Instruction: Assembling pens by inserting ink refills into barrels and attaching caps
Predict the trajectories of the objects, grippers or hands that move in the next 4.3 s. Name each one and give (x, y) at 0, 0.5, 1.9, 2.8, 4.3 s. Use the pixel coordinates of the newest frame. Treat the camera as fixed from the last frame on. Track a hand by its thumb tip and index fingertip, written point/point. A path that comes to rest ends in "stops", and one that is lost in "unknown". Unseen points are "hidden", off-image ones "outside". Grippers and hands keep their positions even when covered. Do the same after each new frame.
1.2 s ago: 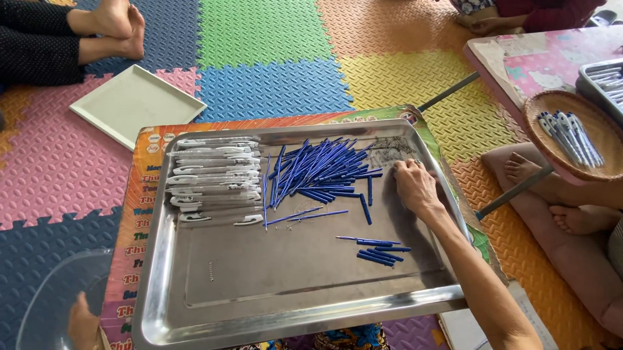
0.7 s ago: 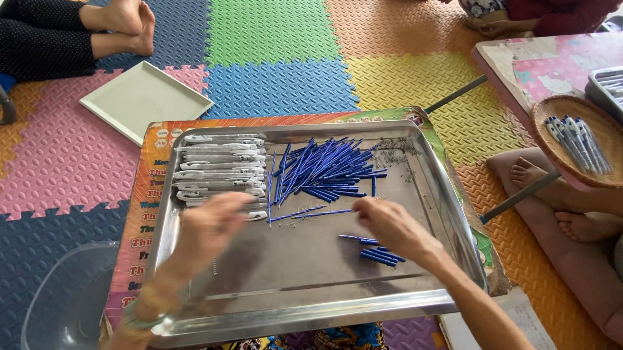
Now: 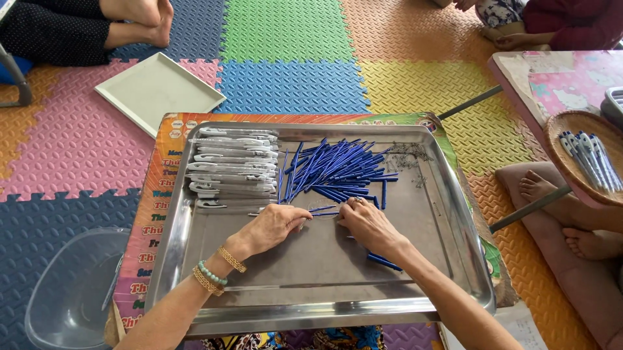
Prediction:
thin blue ink refill: (329, 214) (335, 212) (330, 211) (325, 210) (330, 189)
white translucent pen barrel: hidden hidden hidden (247, 165) (315, 187)
left hand: (304, 219)/(312, 219) (307, 224)/(312, 224) (277, 189)/(277, 180) (236, 155)/(235, 150) (308, 211)/(305, 207)
right hand: (340, 223)/(345, 219) (348, 218)/(350, 214) (347, 221)/(341, 218) (345, 219)/(339, 215) (358, 192)/(355, 186)

